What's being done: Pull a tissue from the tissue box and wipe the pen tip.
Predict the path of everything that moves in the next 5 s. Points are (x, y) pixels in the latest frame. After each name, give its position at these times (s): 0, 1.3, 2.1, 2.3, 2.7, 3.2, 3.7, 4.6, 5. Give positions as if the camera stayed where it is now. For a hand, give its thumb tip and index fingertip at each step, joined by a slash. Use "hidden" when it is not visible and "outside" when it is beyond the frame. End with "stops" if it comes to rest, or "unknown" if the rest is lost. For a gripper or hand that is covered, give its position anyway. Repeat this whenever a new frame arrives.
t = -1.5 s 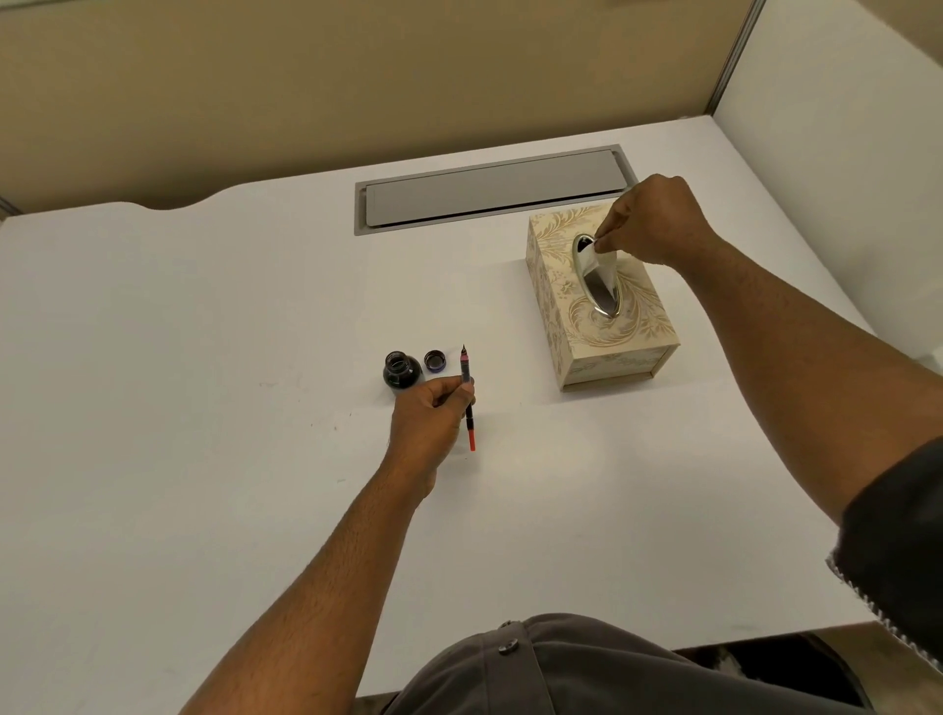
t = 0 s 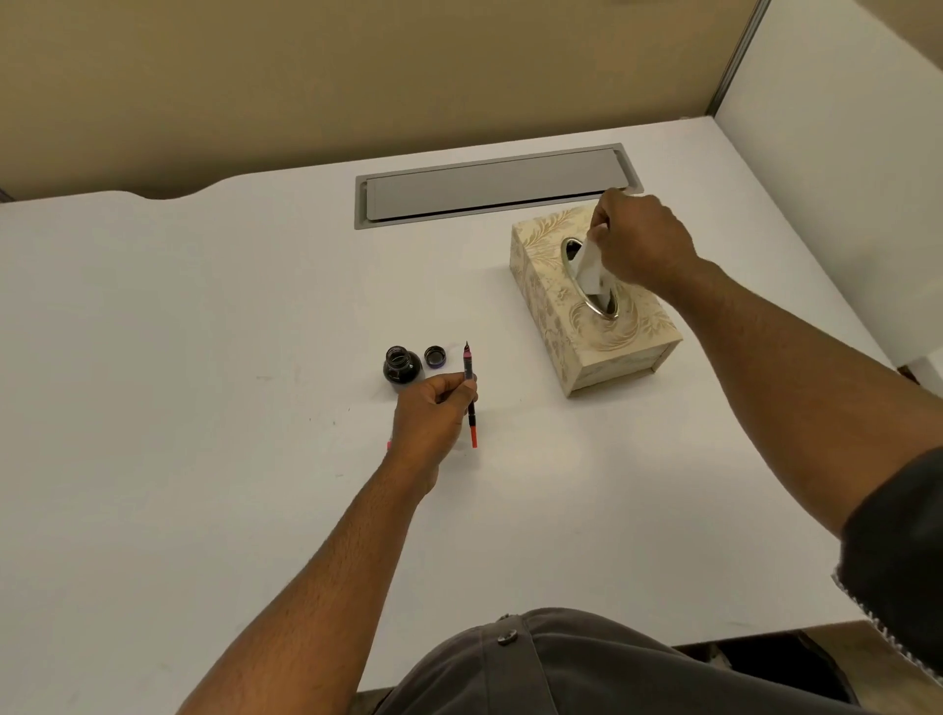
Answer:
white paper tissue: (592, 262) (600, 194) (485, 374) (478, 382) (503, 379) (504, 388) (501, 398) (484, 407) (482, 411)
pink-tipped fountain pen: (470, 395) (470, 399) (453, 435) (450, 434) (449, 421) (460, 419) (452, 413) (456, 415) (466, 407)
left hand: (470, 379)/(473, 375) (468, 382)/(472, 379) (454, 415)/(463, 417) (451, 413)/(459, 414) (451, 404)/(458, 401) (462, 401)/(469, 398) (453, 396)/(464, 394) (458, 416)/(452, 415) (434, 434)/(445, 431)
right hand: (602, 222)/(603, 222) (632, 162)/(646, 162) (498, 361)/(486, 354) (483, 381)/(473, 369) (513, 379)/(506, 354) (511, 394)/(504, 371) (509, 380)/(502, 378) (486, 408)/(478, 378) (483, 409)/(482, 383)

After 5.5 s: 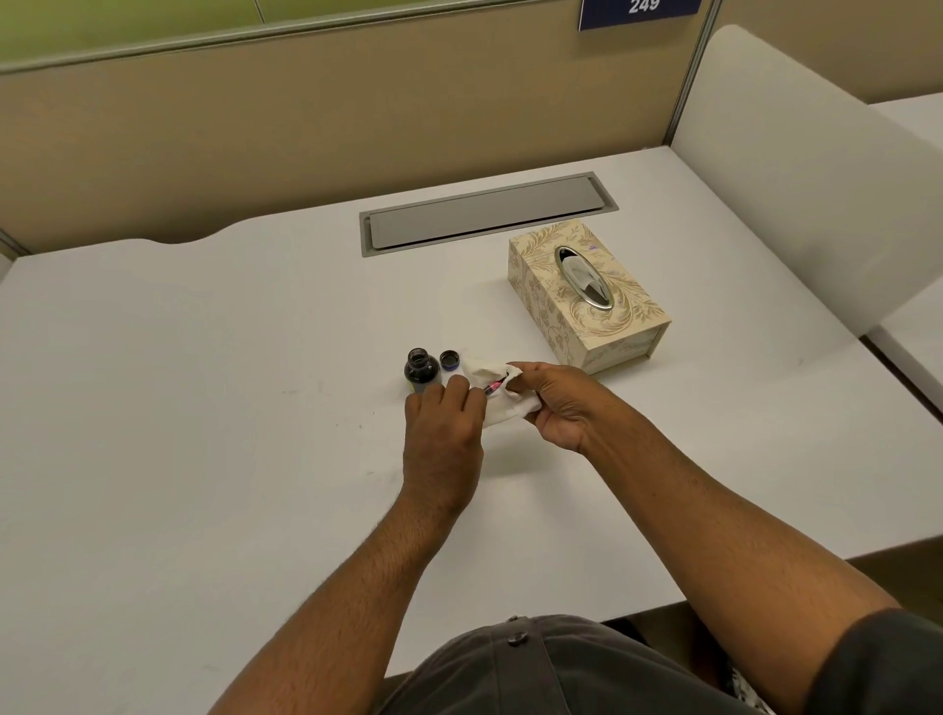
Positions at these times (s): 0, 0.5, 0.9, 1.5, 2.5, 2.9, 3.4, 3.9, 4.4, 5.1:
white paper tissue: (504, 394) (510, 376) (506, 383) (500, 380) (497, 381) (484, 367) (484, 369) (506, 361) (493, 372) (482, 376)
pink-tipped fountain pen: (489, 391) (471, 394) (469, 390) (471, 392) (437, 389) (463, 386) (470, 388) (470, 395) (469, 392) (462, 397)
left hand: (441, 421)/(466, 409) (480, 396)/(469, 394) (478, 388)/(468, 385) (477, 398)/(468, 391) (434, 396)/(435, 394) (464, 386)/(466, 385) (468, 393)/(473, 394) (469, 399)/(475, 405) (468, 393)/(472, 395) (460, 403)/(456, 411)
right hand: (503, 390)/(496, 370) (515, 379)/(516, 354) (517, 387)/(505, 373) (497, 375)/(504, 354) (499, 374)/(499, 358) (487, 374)/(488, 356) (478, 367)/(472, 367) (500, 345)/(500, 349) (480, 370)/(482, 366) (486, 374)/(480, 379)

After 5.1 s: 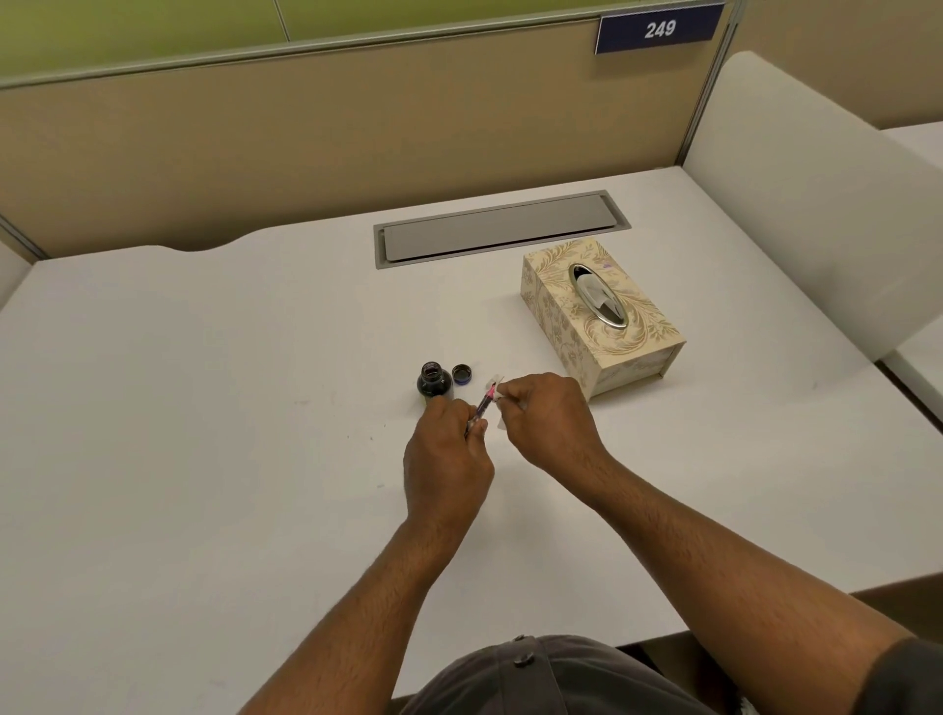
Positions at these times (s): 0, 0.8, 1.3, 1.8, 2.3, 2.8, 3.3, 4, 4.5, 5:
white paper tissue: (498, 392) (516, 376) (503, 377) (496, 391) (496, 401) (494, 413) (505, 417) (499, 389) (506, 397) (486, 425)
pink-tipped fountain pen: (477, 413) (475, 406) (480, 414) (475, 410) (473, 415) (476, 415) (478, 414) (465, 419) (461, 427) (473, 426)
left hand: (475, 419)/(471, 427) (465, 421)/(465, 422) (483, 418)/(476, 419) (483, 412)/(472, 415) (475, 420)/(468, 423) (441, 419)/(461, 418) (436, 433)/(451, 432) (468, 423)/(456, 424) (463, 413)/(477, 412) (471, 411)/(490, 408)
right hand: (501, 390)/(495, 396) (530, 367)/(522, 355) (509, 387)/(503, 367) (506, 394)/(499, 381) (504, 406)/(495, 390) (498, 397)/(494, 408) (504, 389)/(510, 401) (505, 377)/(496, 386) (516, 388)/(506, 385) (482, 416)/(482, 410)

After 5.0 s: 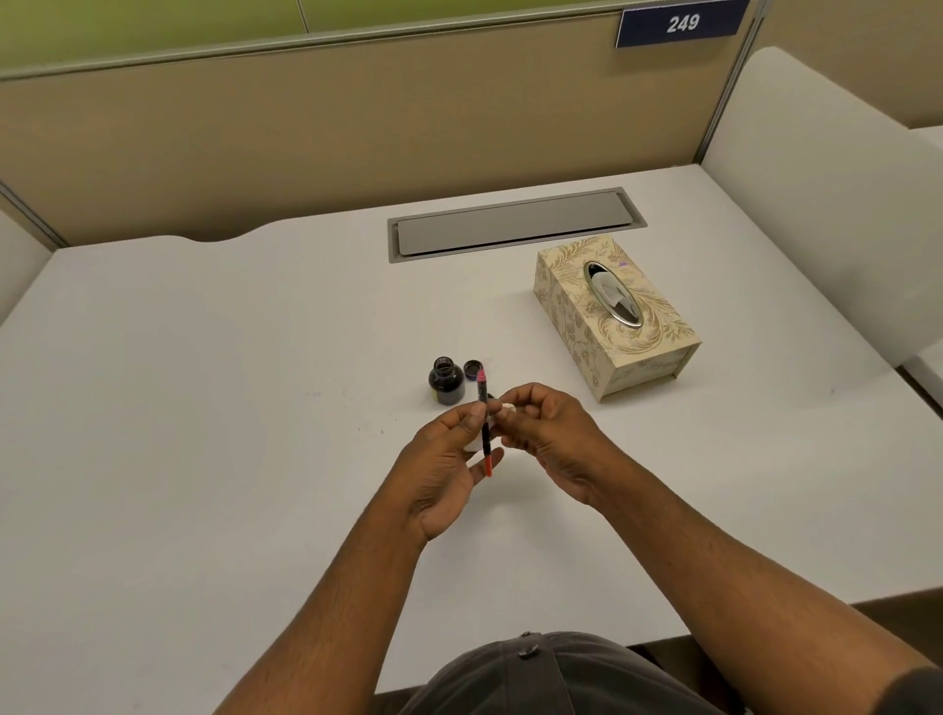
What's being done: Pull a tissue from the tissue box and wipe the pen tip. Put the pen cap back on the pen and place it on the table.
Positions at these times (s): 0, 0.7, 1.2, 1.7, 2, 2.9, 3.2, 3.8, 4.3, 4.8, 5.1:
white paper tissue: (498, 422) (401, 447) (405, 451) (408, 438) (414, 435) (439, 440) (439, 438) (439, 433) (445, 439) (448, 434) (448, 432)
pink-tipped fountain pen: (485, 422) (405, 420) (410, 427) (413, 408) (420, 406) (446, 406) (443, 409) (447, 403) (454, 406) stops
metallic pink pen barrel: (457, 481) (457, 481) (458, 456) (455, 471) (465, 470) (465, 434) (462, 438) (473, 426) (472, 426) (477, 415) (475, 411)
left hand: (483, 407)/(503, 404) (408, 402)/(418, 403) (410, 412)/(423, 410) (406, 393)/(420, 390) (415, 389)/(429, 387) (453, 408)/(456, 413) (451, 392)/(455, 415) (452, 391)/(453, 401) (460, 395)/(468, 402) stops
right hand: (495, 412)/(494, 406) (465, 456)/(479, 463) (461, 461)/(475, 463) (456, 479)/(469, 483) (466, 479)/(477, 480) (459, 440)/(458, 443) (466, 438)/(449, 452) (476, 423)/(458, 446) (471, 419)/(465, 447) (473, 424)/(471, 447) (472, 415)/(473, 441)

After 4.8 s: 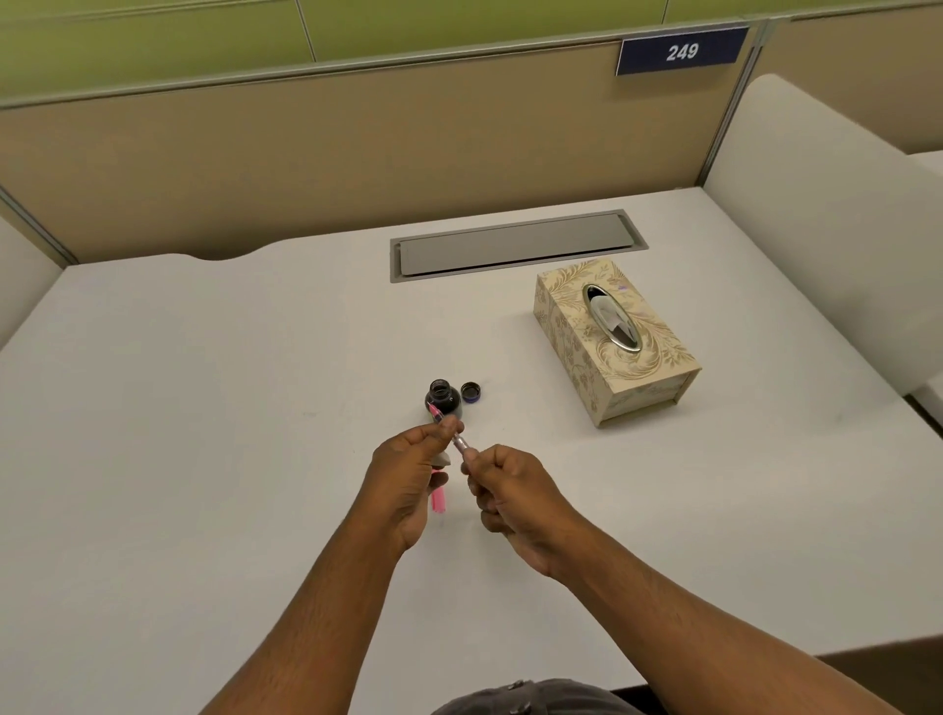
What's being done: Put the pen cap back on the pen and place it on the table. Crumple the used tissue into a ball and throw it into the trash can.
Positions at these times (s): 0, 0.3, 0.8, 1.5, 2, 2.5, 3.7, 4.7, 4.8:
white paper tissue: (441, 460) (440, 458) (442, 460) (443, 463) (449, 471) hidden (380, 475) (441, 483) (449, 493)
pink-tipped fountain pen: (449, 429) (449, 427) (451, 430) (454, 433) (465, 453) (493, 463) (491, 471) (489, 460) (489, 460)
metallic pink pen barrel: (464, 447) (462, 443) (463, 447) (468, 452) (479, 502) (500, 495) (497, 503) stops
left hand: (451, 421)/(461, 425) (451, 421)/(462, 424) (454, 421)/(466, 427) (458, 423)/(468, 428) (462, 431)/(478, 442) (428, 433)/(434, 432) (439, 529)/(396, 471) (417, 429)/(459, 438) (423, 441)/(473, 442)
right hand: (465, 451)/(463, 475) (464, 442)/(465, 469) (466, 438)/(459, 471) (457, 449)/(461, 475) (460, 470)/(461, 488) (482, 482)/(500, 482) (481, 486)/(503, 485) (438, 499)/(439, 463) (453, 501)/(450, 473)

